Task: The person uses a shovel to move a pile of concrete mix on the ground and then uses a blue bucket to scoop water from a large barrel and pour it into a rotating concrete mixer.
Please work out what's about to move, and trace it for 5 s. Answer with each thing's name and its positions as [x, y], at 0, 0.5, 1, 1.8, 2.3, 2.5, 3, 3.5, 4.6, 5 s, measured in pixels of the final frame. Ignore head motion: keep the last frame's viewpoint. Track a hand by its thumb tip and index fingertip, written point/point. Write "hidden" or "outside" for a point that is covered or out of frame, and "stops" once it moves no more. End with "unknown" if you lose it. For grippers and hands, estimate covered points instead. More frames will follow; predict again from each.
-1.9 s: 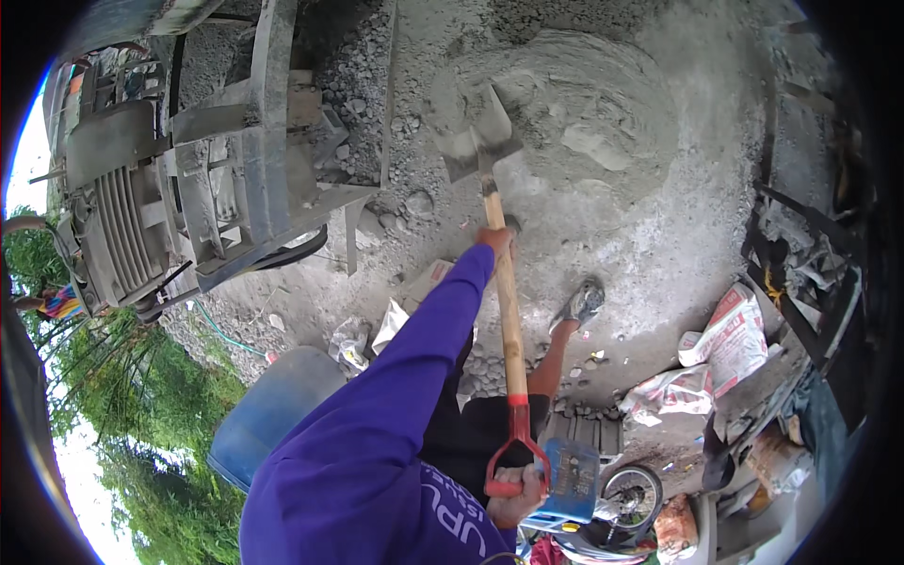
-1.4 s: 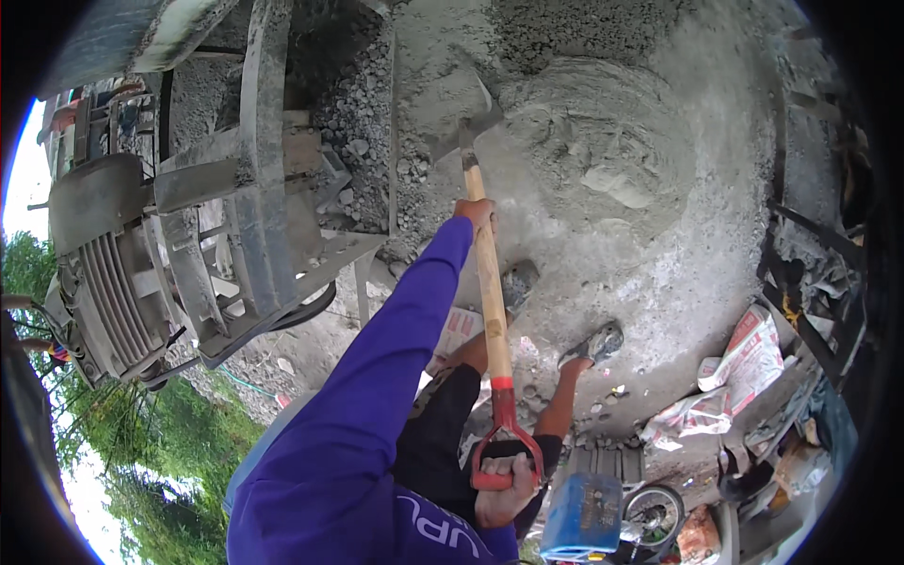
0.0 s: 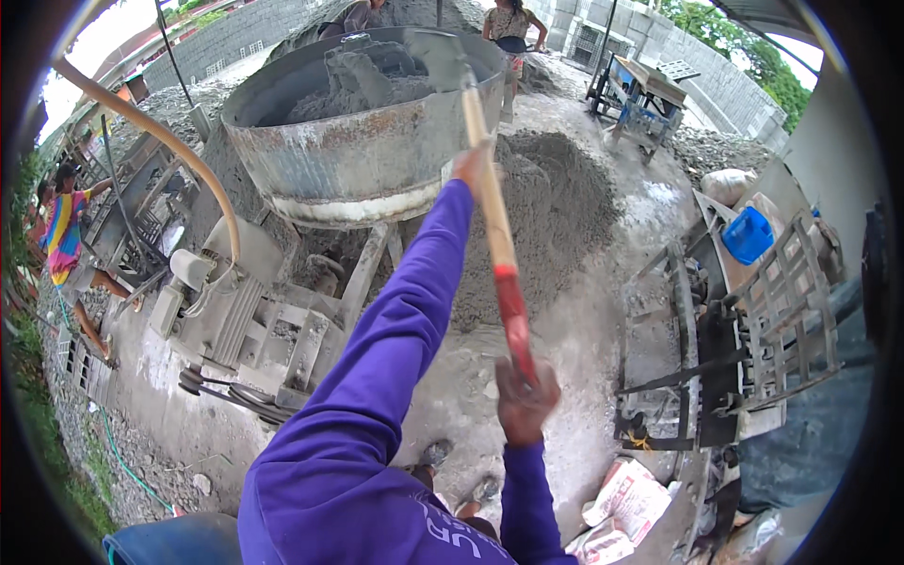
wooden shovel with red D-grip: [493, 212] [537, 348] [467, 484] [408, 441] [418, 448] [410, 426] [400, 412] [402, 396] [444, 388] [530, 260]
left hand: [493, 135]/[497, 149] [542, 277]/[540, 282] [468, 462]/[466, 468] [415, 431]/[413, 434] [423, 436]/[420, 438] [418, 413]/[415, 415] [408, 404]/[406, 407] [411, 385]/[407, 388] [457, 377]/[450, 377] [551, 240]/[549, 244]
right hand: [507, 368]/[521, 374] [549, 497]/[551, 496] outside [414, 520]/[409, 522] [423, 541]/[420, 542] [411, 518]/[408, 519] [394, 480]/[393, 482] [386, 480]/[383, 480] [441, 516]/[431, 518] [488, 466]/[486, 468]

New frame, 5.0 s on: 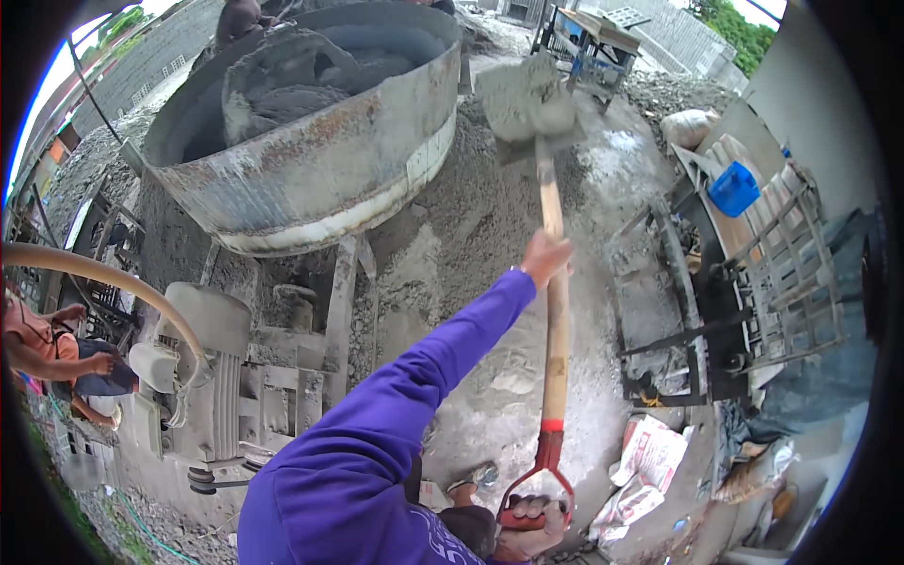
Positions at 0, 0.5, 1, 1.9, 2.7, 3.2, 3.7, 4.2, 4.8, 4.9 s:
wooden shovel with red D-grip: [557, 275] [470, 213] [536, 432] [447, 402] [551, 345] [493, 173] [517, 285] [513, 441] [440, 406] [436, 406]
left hand: [570, 241]/[567, 246] [468, 126]/[470, 141] [544, 405]/[542, 412] [451, 378]/[449, 382] [563, 319]/[562, 327] [501, 109]/[505, 122] [530, 263]/[517, 257] [512, 417]/[510, 422] [443, 388]/[439, 391] [440, 391]/[437, 393]
right hand: [553, 505]/[550, 506] [490, 425]/[504, 434] outside [472, 487]/[468, 492] [576, 538]/[561, 544] [561, 405]/[568, 416] [537, 472]/[543, 471] [559, 561]/[553, 564] [474, 499]/[469, 502] [468, 501]/[466, 505]

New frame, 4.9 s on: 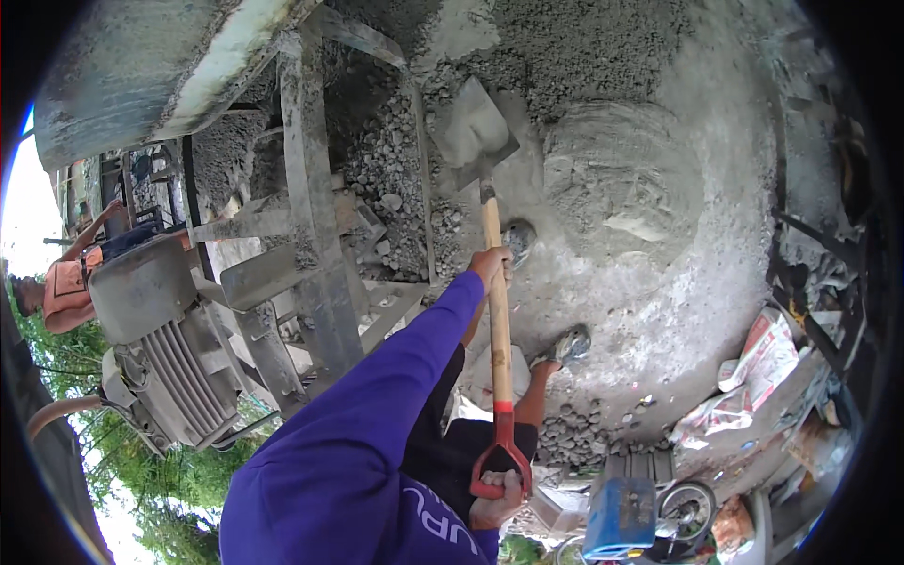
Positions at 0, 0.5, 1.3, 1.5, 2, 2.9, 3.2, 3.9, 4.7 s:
wooden shovel with red D-grip: [497, 290] [527, 288] [489, 270] [491, 267] [500, 255] [496, 234] [495, 228] [557, 277] hidden
left hand: [513, 247]/[508, 252] [536, 261]/[534, 268] [502, 239]/[498, 244] [503, 241]/[499, 245] [512, 229]/[507, 233] [504, 205]/[500, 210] [503, 192]/[499, 198] [575, 230]/[570, 239] unknown
right hand: [514, 473]/[509, 477] [560, 483]/[554, 486] [503, 438]/[505, 439] [505, 435]/[506, 436] [518, 421]/[515, 419] [523, 405]/[519, 405] [527, 396]/[524, 391] [583, 497]/[568, 506] unknown

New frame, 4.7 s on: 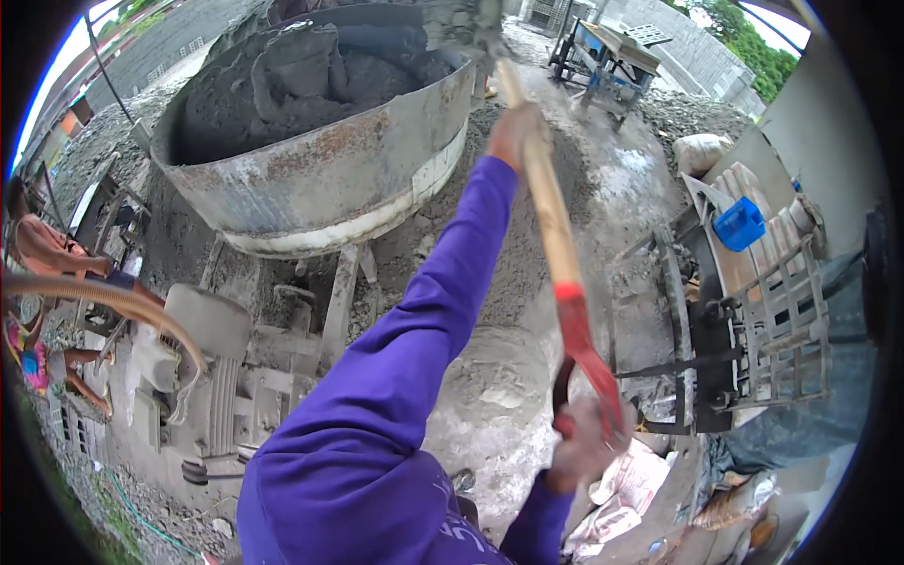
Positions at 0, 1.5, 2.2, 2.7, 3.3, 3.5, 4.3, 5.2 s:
wooden shovel with red D-grip: [545, 198] [436, 395] [435, 372] [465, 382] [564, 247] [494, 232] [485, 527] [473, 498]
left hand: [541, 111]/[542, 119] [441, 375]/[438, 377] [440, 348]/[438, 351] [474, 361]/[472, 366] [579, 183]/[577, 191] [482, 127]/[486, 136] [494, 504]/[491, 505] [480, 478]/[477, 481]
right hand: [581, 408]/[581, 415] [456, 495]/[451, 497] [458, 476]/[455, 477] [485, 515]/[479, 515] [563, 482]/[549, 489] [516, 405]/[532, 408] outside outside

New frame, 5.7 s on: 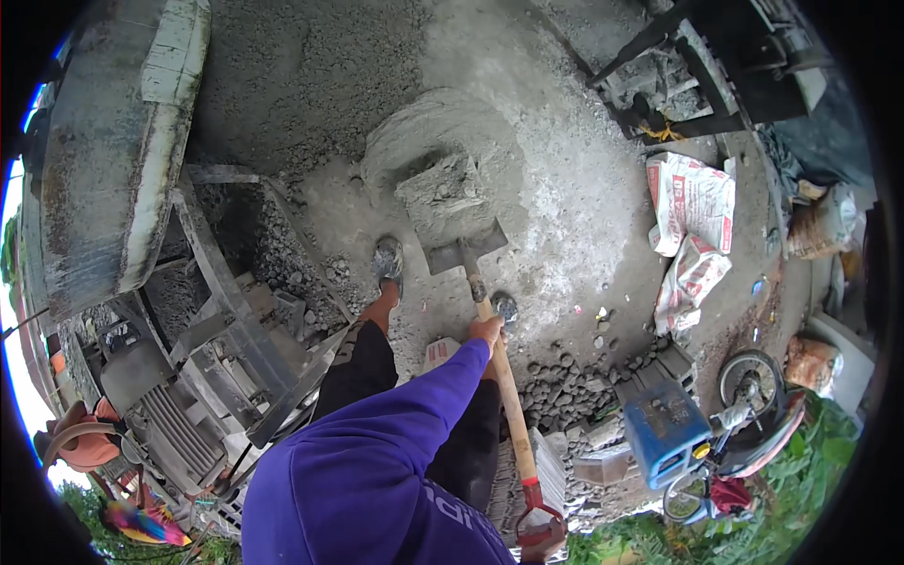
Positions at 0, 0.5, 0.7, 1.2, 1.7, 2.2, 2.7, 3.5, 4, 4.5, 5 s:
wooden shovel with red D-grip: [499, 350] [434, 228] [196, 26] hidden hidden [75, 86] [572, 310] [571, 288] [593, 310] [532, 187] hidden
left hand: [502, 315]/[500, 321] [447, 164]/[450, 173] outside unknown
right hand: [559, 519]/[550, 520] outside/[549, 563] outside unknown

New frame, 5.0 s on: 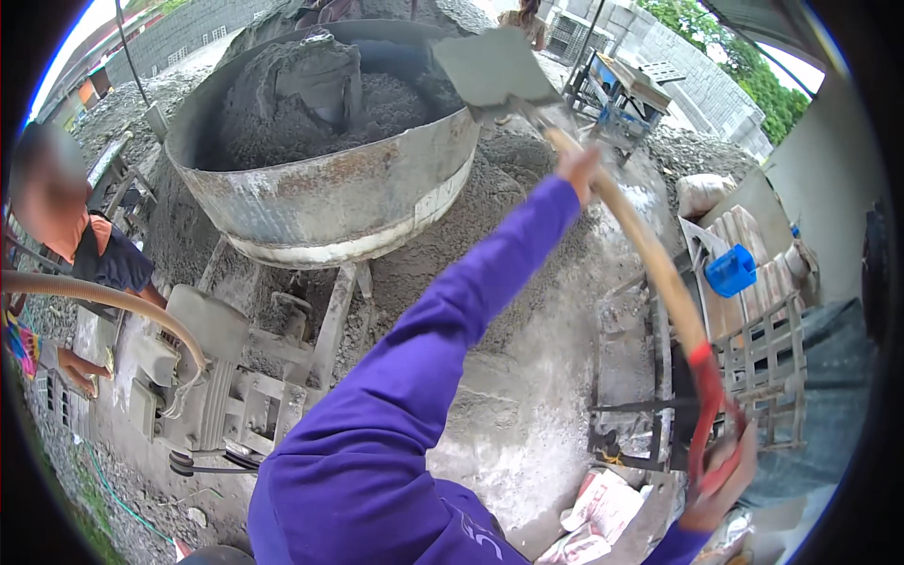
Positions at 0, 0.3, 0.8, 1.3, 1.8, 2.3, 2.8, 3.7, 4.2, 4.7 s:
wooden shovel with red D-grip: [629, 219] [515, 112] [425, 175] [500, 234] [580, 415] [544, 548] [545, 512] [530, 506] [549, 461] [626, 227]
left hand: [594, 143]/[591, 146] [499, 90]/[498, 88] [421, 131]/[420, 135] [494, 183]/[493, 188] [575, 295]/[577, 297] [538, 523]/[537, 526] [533, 480]/[532, 483] [527, 487]/[524, 490] [553, 441]/[542, 440] [603, 153]/[597, 155]
right hand: [744, 423]/[734, 407] [696, 143]/[693, 157] [475, 284]/[493, 262] [557, 395]/[561, 388] [576, 525]/[583, 521] outside outside outside outside [743, 449]/[729, 441]

